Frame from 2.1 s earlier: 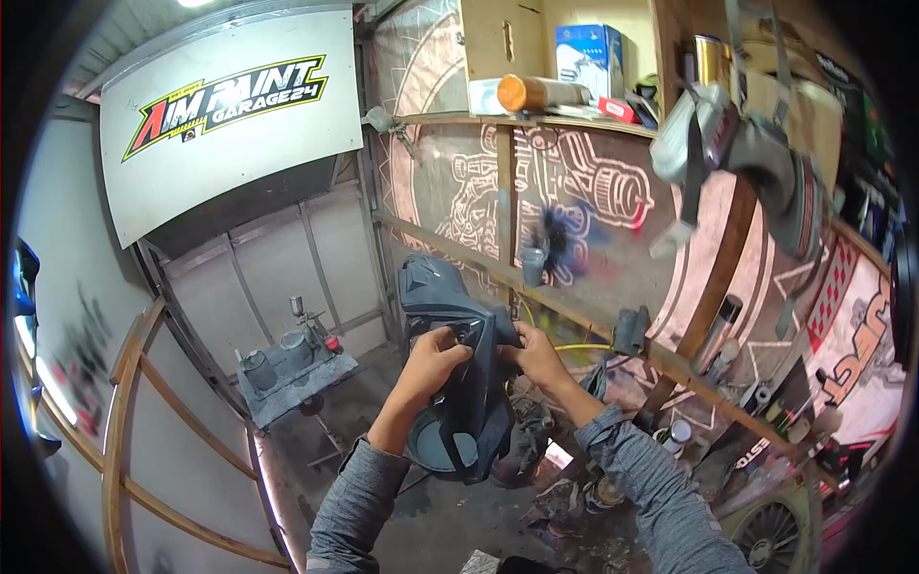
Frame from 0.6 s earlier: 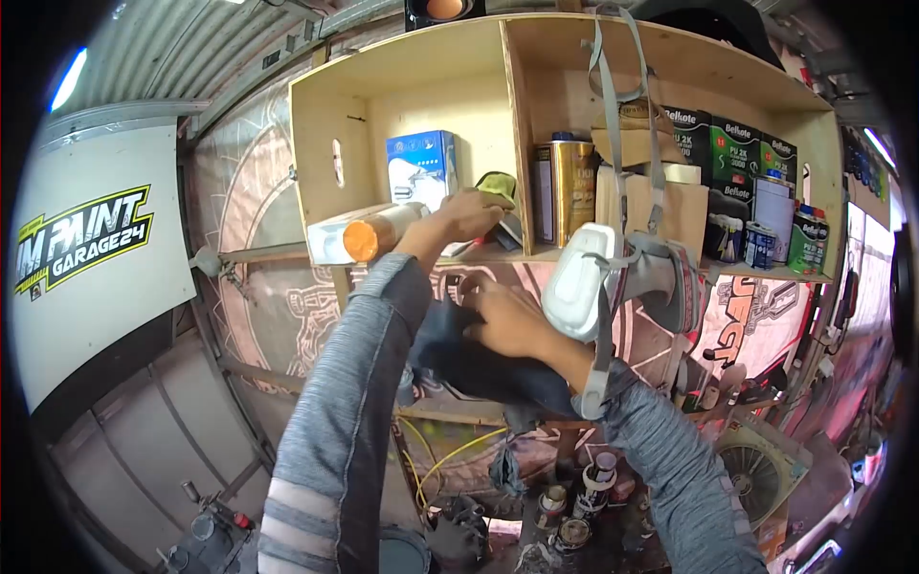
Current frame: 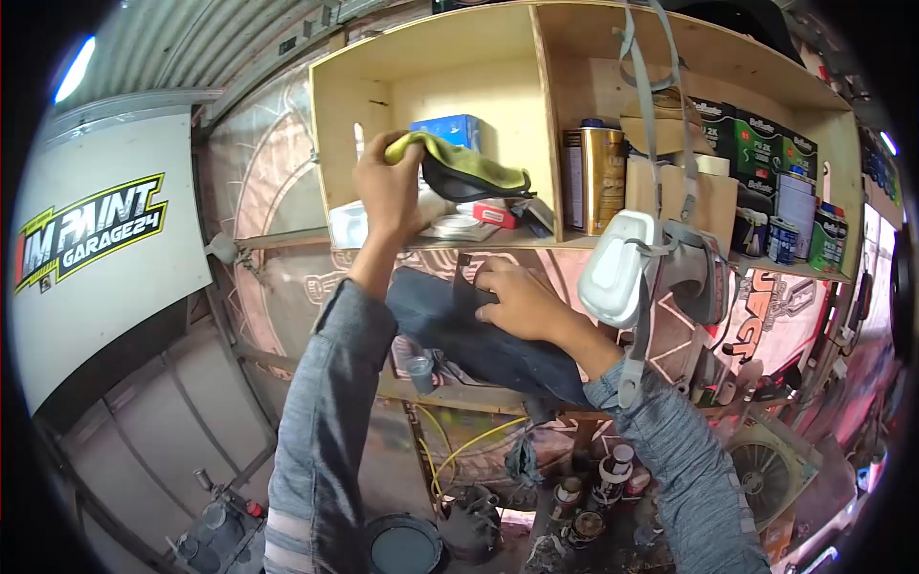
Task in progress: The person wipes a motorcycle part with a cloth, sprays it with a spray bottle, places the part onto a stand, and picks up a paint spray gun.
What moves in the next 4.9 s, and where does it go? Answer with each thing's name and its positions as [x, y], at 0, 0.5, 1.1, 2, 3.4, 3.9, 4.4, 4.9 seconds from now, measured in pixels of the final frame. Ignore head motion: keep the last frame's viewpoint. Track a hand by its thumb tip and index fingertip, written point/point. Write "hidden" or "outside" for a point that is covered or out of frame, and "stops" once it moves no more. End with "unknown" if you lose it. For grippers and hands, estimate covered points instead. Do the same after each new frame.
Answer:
dark motorcycle handlebar cover: [481, 342] [408, 423] [389, 557] outside outside outside [245, 570] outside
yellow and grey cloth: [457, 165] [320, 343] outside outside outside outside outside outside
left hand: [413, 148]/[407, 140] [277, 300]/[285, 292] [354, 570]/[355, 573] outside outside outside outside/[260, 570] outside/[258, 569]
right hand: [484, 314]/[478, 288] [415, 403]/[415, 377] [377, 527]/[378, 511] outside outside outside/[291, 570] outside [319, 560]/[316, 558]

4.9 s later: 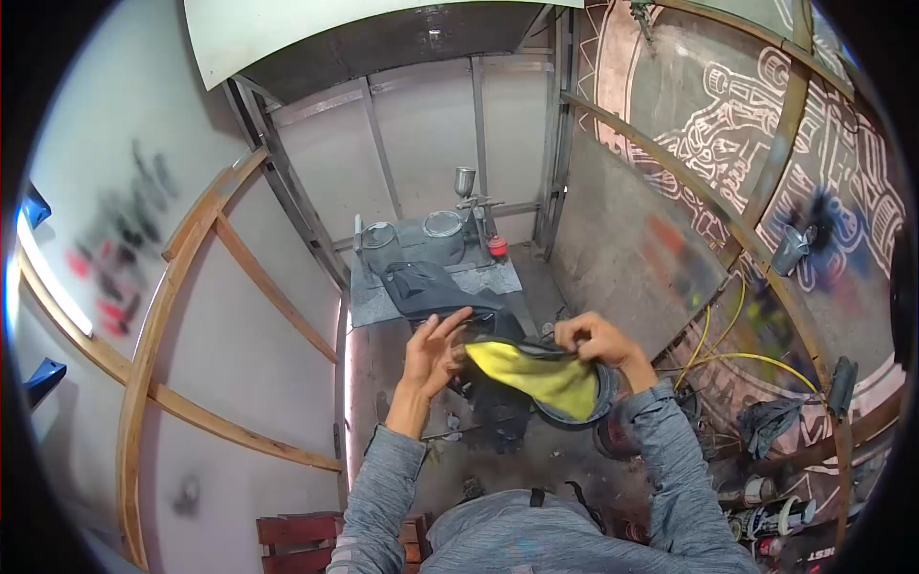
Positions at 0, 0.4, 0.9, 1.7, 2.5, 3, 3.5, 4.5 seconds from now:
dark motorcycle handlebar cover: [477, 327] [478, 315] [519, 301] [515, 298] [518, 314] [510, 337] [529, 381] [551, 468]
yellow and grey cloth: [534, 373] [539, 328] [546, 343] [543, 350] [553, 329] [525, 388] [572, 422] [614, 507]
left hand: [432, 315]/[468, 311] [495, 336]/[501, 322] [531, 339]/[521, 327] [545, 341]/[531, 334] [505, 316]/[511, 327] [488, 343]/[497, 355] [483, 379]/[488, 385] [489, 472]/[506, 479]
right hand: [576, 359]/[574, 353] [565, 305]/[563, 290] [536, 333]/[561, 289] [533, 342]/[556, 309] [547, 331]/[558, 284] [516, 365]/[521, 343] [563, 404]/[570, 377] [611, 511]/[596, 510]

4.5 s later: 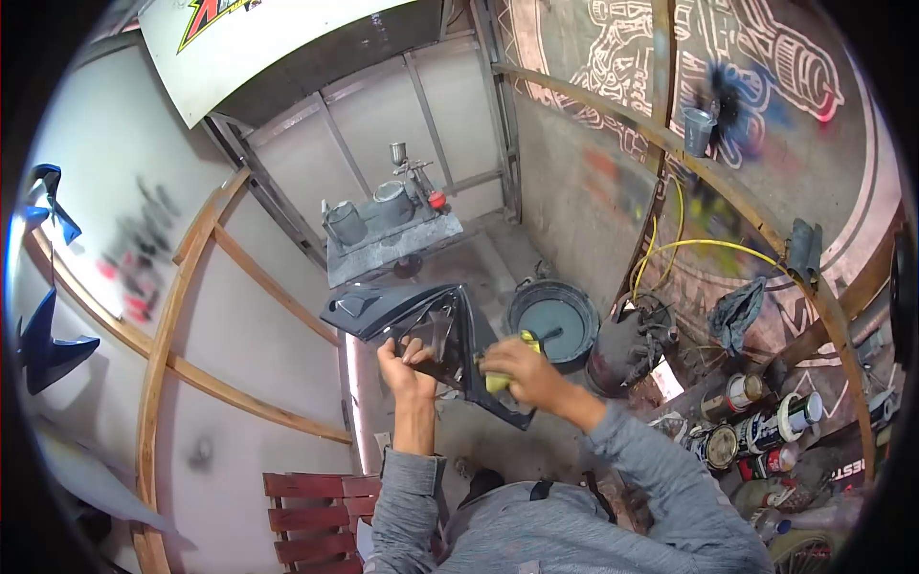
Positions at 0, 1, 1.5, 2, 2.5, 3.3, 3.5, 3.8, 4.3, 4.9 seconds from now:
dark motorcycle handlebar cover: [442, 330] [460, 320] [464, 343] [471, 346] [444, 317] [440, 341] [449, 346] [464, 396] [472, 380] [434, 341]
yellow and grey cloth: [508, 366] [472, 271] [446, 276] [460, 262] [496, 321] [482, 319] [462, 287] [456, 317] [454, 296] [454, 342]
left hand: [388, 333]/[401, 338] [406, 326]/[427, 332] [436, 341]/[445, 348] [449, 351]/[459, 353] [406, 329]/[413, 335] [402, 361]/[411, 365] [420, 360]/[430, 364] [440, 375]/[446, 377] [443, 374]/[450, 375] [408, 359]/[416, 363]
right hand: [510, 373]/[486, 365] [476, 280]/[474, 252] [437, 288]/[420, 256] [432, 278]/[419, 252] [489, 297]/[480, 292] [478, 315]/[469, 312] [463, 294]/[464, 271] [436, 340]/[414, 312] [424, 312]/[409, 286] [469, 348]/[453, 313]

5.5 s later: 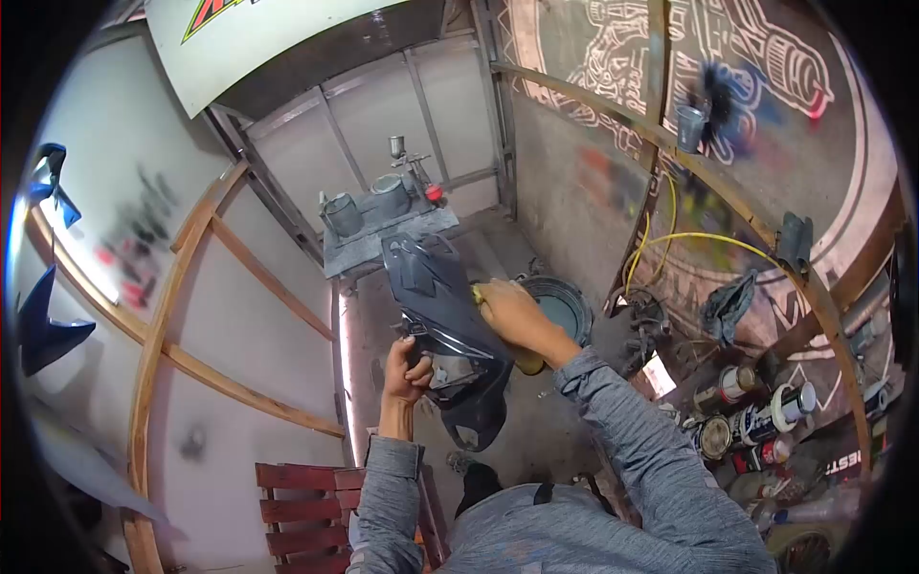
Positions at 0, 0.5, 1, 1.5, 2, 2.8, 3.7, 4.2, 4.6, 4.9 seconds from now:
dark motorcycle handlebar cover: [457, 330] [474, 311] [428, 291] [424, 283] [411, 279] [448, 300] [547, 326] [651, 420] [722, 459] [749, 468]
yellow and grey cloth: [505, 330] [533, 346] [493, 348] [497, 356] [497, 355] [504, 300] [514, 328] [657, 387] [715, 459] [738, 468]
left hand: [405, 339]/[411, 349] [405, 304]/[415, 307] [362, 306]/[372, 309] [358, 297]/[366, 302] [349, 301]/[355, 311] [381, 306]/[392, 303] [499, 324]/[534, 328] [662, 408]/[666, 388] [717, 465]/[719, 454] [739, 473]/[740, 458]
right hand: [486, 305]/[483, 293] [534, 341]/[528, 322] [487, 365]/[481, 339] [482, 378]/[463, 357] [521, 373]/[512, 350] [510, 324]/[501, 309] [511, 356]/[518, 336] [669, 416]/[670, 404] [716, 489]/[718, 485] [785, 507]/[791, 501]

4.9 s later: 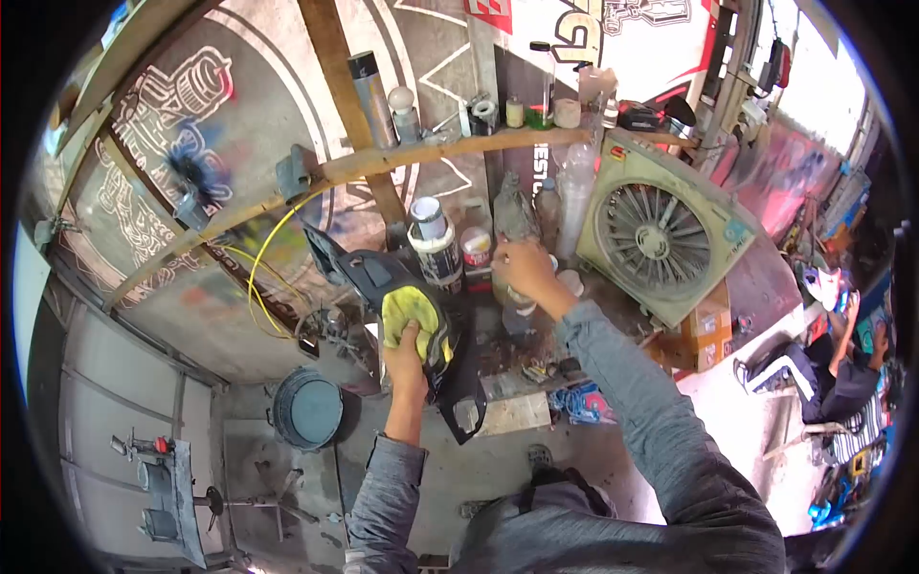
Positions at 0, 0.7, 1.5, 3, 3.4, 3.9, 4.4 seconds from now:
dark motorcycle handlebar cover: [419, 309] [424, 309] [191, 491] [147, 539] [159, 568] [159, 562] [158, 539]
yellow and grey cloth: [412, 321] [404, 317] [203, 518] [179, 566] outside outside [193, 562]
spray bottle with red trigger: [510, 280] [477, 264] [270, 464] [162, 490] [182, 501] [167, 518] [173, 509]
left hand: [413, 324]/[408, 315] [405, 319]/[402, 312] [203, 522]/[199, 509] [167, 570]/[168, 568] outside outside [181, 564]/[176, 559]
right hand: [495, 266]/[497, 255] [483, 251]/[466, 229] [206, 488]/[175, 460] [138, 502]/[119, 496] [160, 519]/[143, 511] [140, 527]/[127, 517] [147, 516]/[134, 508]

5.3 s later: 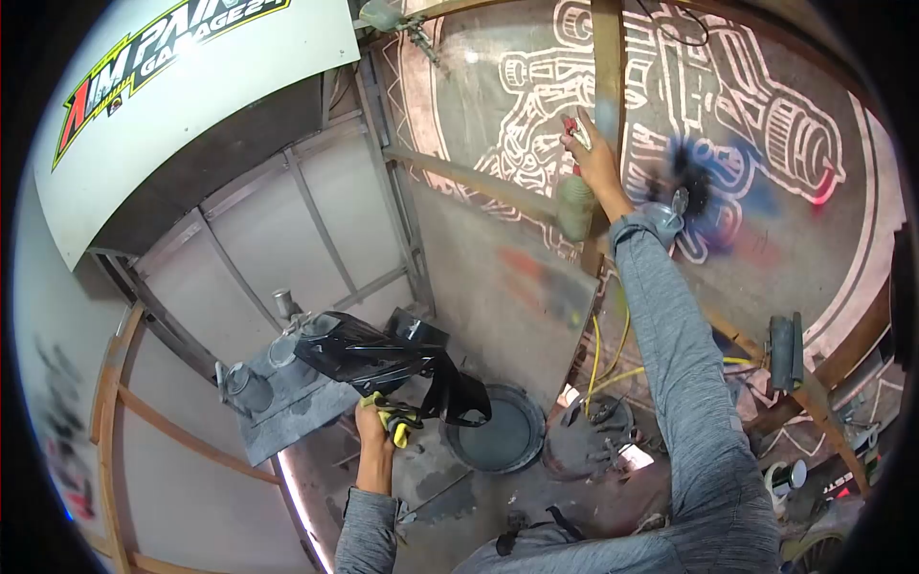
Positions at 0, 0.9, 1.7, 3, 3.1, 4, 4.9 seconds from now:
dark motorcycle handlebar cover: [395, 362] [481, 232] [311, 400] [312, 546] [320, 544] [312, 555] [307, 563]
yellow and grey cloth: [395, 418] [470, 282] [359, 432] [356, 509] [318, 532] [256, 469] [249, 496]
spray bottle with red trigger: [576, 194] [590, 180] [575, 201] stops
left hand: [381, 402]/[380, 393] [451, 264]/[465, 255] [300, 422]/[314, 415] [278, 537]/[295, 541] [284, 537]/[301, 541] [281, 549]/[290, 547] [263, 548]/[267, 538]
right hand: [564, 140]/[579, 114] [588, 182]/[615, 158] [379, 429]/[360, 407] [337, 492]/[349, 489] [310, 527]/[307, 521] [242, 489]/[225, 463] [246, 505]/[220, 482]

